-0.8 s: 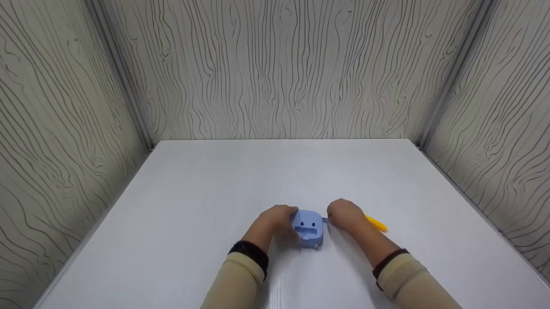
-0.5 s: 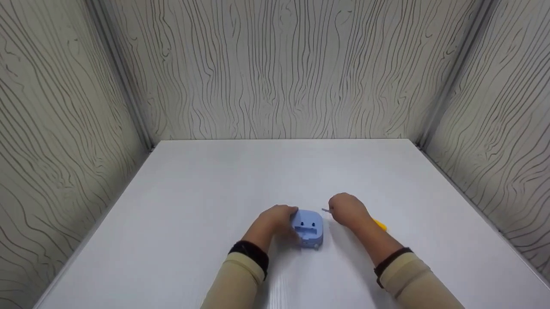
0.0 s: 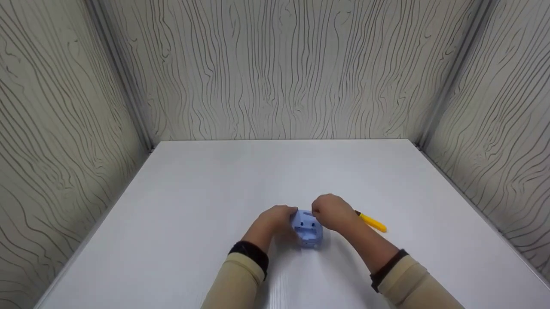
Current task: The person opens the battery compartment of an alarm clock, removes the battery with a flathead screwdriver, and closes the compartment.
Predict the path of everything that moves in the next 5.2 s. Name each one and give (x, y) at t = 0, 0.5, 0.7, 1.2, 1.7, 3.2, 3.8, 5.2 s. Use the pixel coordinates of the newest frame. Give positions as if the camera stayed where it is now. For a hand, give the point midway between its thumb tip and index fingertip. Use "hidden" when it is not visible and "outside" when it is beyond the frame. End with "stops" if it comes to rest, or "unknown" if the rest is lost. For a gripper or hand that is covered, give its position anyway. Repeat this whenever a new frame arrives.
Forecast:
light blue alarm clock: (307, 228) (305, 228) (304, 228) (302, 228) (301, 226) (304, 227) (304, 227) (314, 210)
small blue battery cover: (309, 214) (302, 226) (300, 227) (300, 229) (300, 230) (306, 232) (305, 232) hidden
right hand: (320, 222) (314, 233) (314, 235) (313, 236) (310, 239) (310, 235) (309, 235) (327, 206)

